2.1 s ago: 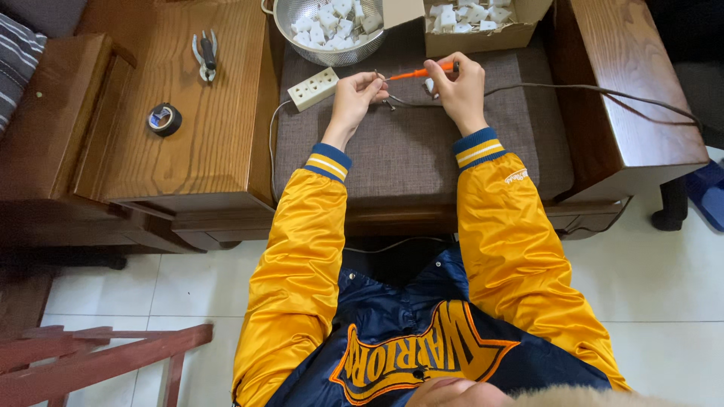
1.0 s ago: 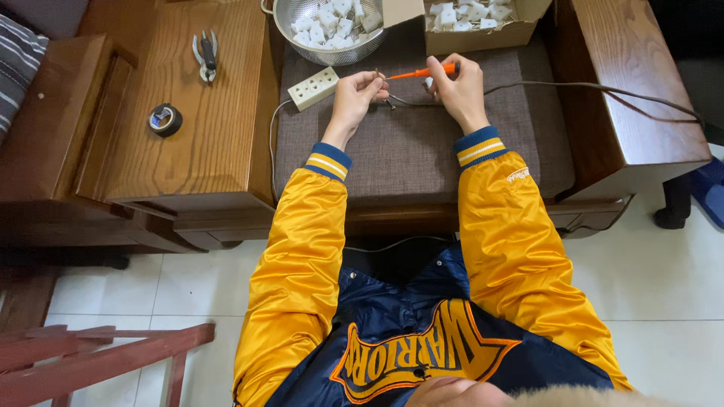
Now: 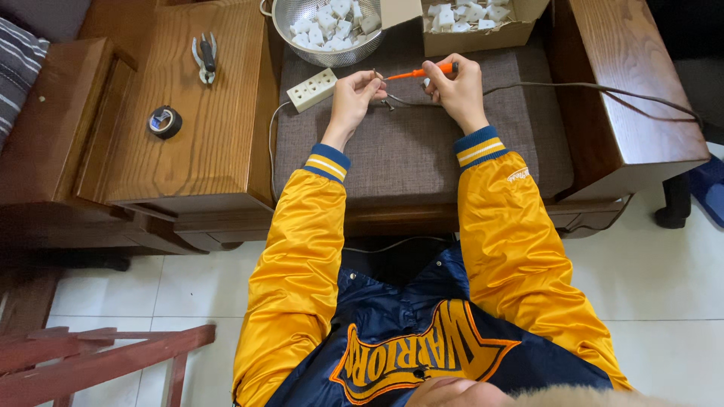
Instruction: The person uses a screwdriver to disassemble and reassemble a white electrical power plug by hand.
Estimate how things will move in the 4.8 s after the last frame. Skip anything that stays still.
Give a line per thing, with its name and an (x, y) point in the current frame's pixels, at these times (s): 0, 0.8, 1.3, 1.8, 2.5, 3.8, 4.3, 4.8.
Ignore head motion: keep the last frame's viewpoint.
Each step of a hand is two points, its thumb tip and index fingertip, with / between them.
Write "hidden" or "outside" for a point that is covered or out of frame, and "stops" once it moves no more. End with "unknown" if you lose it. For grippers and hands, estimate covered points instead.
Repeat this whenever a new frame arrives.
orange screwdriver: (423, 72) (435, 60) (439, 67) stops
brown power cord with metal plug pins: (543, 84) (542, 84) (542, 84) (544, 94) (542, 107) (540, 113) (538, 115) (515, 143)
left hand: (381, 79)/(383, 78) (381, 74)/(384, 70) (388, 76)/(386, 67) (394, 82)/(387, 62) (385, 77)/(382, 66) (390, 82)/(396, 81) (384, 78)/(390, 82) (345, 59)/(351, 60)
right hand: (423, 61)/(432, 74) (445, 49)/(450, 59) (390, 92)/(394, 88) (394, 86)/(397, 87) (387, 79)/(386, 75) (393, 70)/(393, 76) (412, 76)/(416, 87) (388, 119)/(379, 111)

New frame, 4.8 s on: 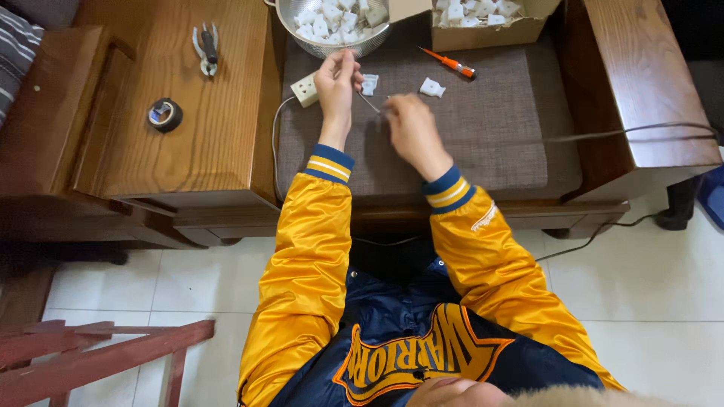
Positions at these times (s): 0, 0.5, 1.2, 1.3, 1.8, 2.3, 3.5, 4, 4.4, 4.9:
brown power cord with metal plug pins: (523, 141) (536, 120) (543, 105) (543, 104) (543, 105) (543, 105) (542, 106) (547, 106) stops
left hand: (350, 52)/(357, 52) (377, 64)/(380, 66) (392, 72)/(394, 72) (389, 71)/(392, 72) (390, 73)/(392, 74) stops
right hand: (393, 115)/(385, 107) (397, 99)/(406, 98) (395, 79)/(395, 79) (397, 78)/(399, 81) (397, 80)/(396, 85) (399, 75)/(397, 83) (397, 81)/(396, 77) stops

